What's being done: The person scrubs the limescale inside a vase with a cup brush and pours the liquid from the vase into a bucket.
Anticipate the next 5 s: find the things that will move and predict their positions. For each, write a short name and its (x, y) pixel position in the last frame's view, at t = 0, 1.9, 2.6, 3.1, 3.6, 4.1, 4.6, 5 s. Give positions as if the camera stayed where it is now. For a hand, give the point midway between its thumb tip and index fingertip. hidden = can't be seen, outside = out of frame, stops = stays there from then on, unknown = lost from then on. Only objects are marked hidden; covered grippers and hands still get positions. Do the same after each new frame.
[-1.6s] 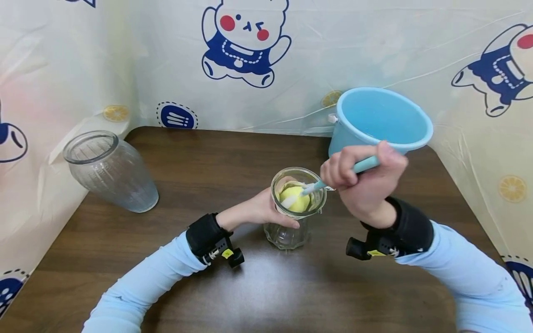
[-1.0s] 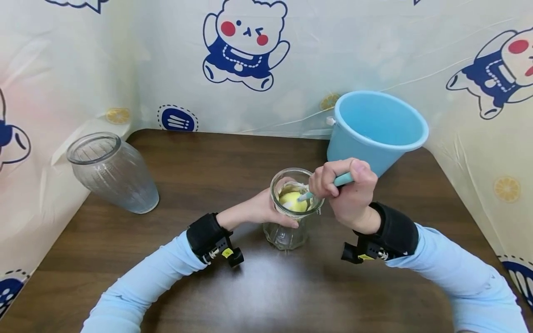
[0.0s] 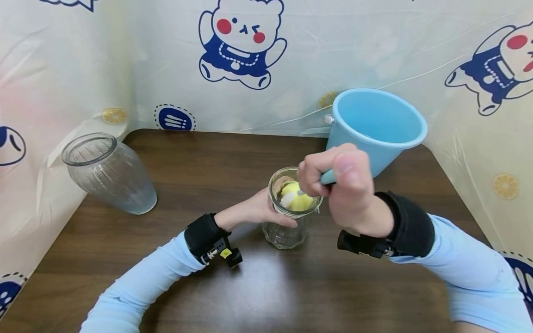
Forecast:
cup brush with teal handle and yellow sponge head: (302, 192) (299, 183) (297, 195) (298, 164) (296, 181) (294, 194) (303, 173) (318, 152)
right hand: (331, 179) (291, 138) (280, 169) (282, 98) unknown

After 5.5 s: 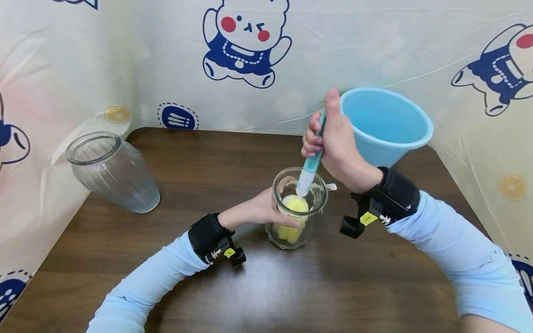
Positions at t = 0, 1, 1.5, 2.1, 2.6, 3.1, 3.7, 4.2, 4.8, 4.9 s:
cup brush with teal handle and yellow sponge head: (306, 181) (331, 158) (319, 174) (303, 196) (325, 174) (321, 178) (299, 193) (314, 185) (325, 182) (321, 185)
right hand: (317, 111) (383, 76) (366, 109) (329, 139) (384, 113) (384, 130) (326, 154) (359, 143) (387, 155) (377, 161)

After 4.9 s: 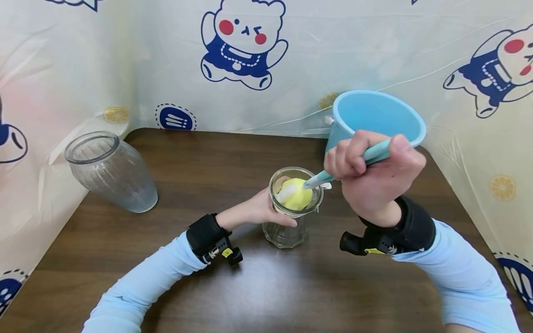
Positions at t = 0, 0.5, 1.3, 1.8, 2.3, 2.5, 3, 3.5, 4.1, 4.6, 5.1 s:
cup brush with teal handle and yellow sponge head: (316, 181) (301, 193) (297, 193) (308, 183) (297, 176) (293, 187) (299, 194) (300, 195) (309, 160) (312, 170) (295, 194)
right hand: (368, 158) (314, 175) (304, 173) (341, 164) (299, 152) (290, 160) (290, 158) (294, 159) (337, 83) (355, 100) (320, 140)

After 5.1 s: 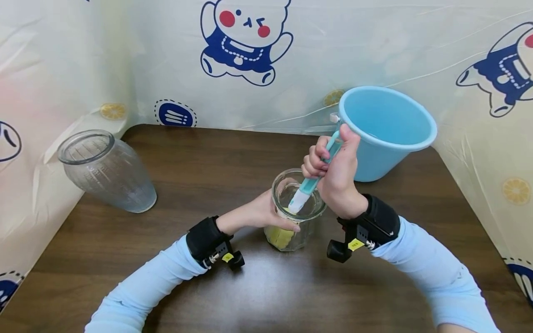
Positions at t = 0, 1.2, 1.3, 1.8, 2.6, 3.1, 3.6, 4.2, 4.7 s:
cup brush with teal handle and yellow sponge head: (299, 200) (320, 188) (317, 190) (302, 202) (303, 200) (304, 193) (312, 172) (309, 176) (312, 185)
right hand: (327, 142) (384, 177) (370, 188) (310, 195) (305, 185) (300, 166) (324, 99) (319, 93) (330, 109)

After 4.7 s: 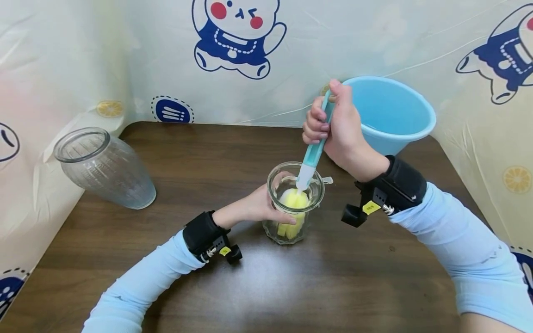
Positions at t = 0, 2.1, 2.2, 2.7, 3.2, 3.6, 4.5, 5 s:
cup brush with teal handle and yellow sponge head: (306, 176) (435, 176) (431, 185) (430, 224) (411, 231) (394, 239) (388, 240) (410, 276)
right hand: (322, 98) (455, 79) (443, 88) (402, 154) (371, 173) (353, 195) (343, 194) (302, 201)

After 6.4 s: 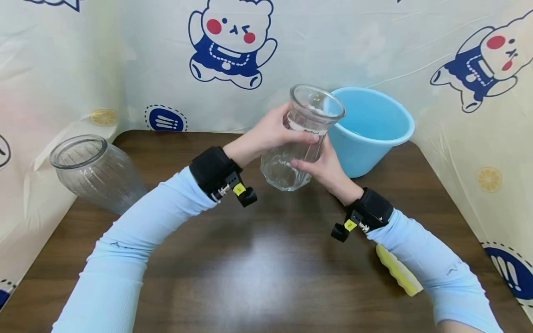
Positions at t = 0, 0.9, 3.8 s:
clear faceted glass vase with white ribbon: (301, 139) (333, 100) (352, 83)
left hand: (307, 119) (345, 86) (366, 79)
right hand: (291, 141) (325, 99) (340, 82)

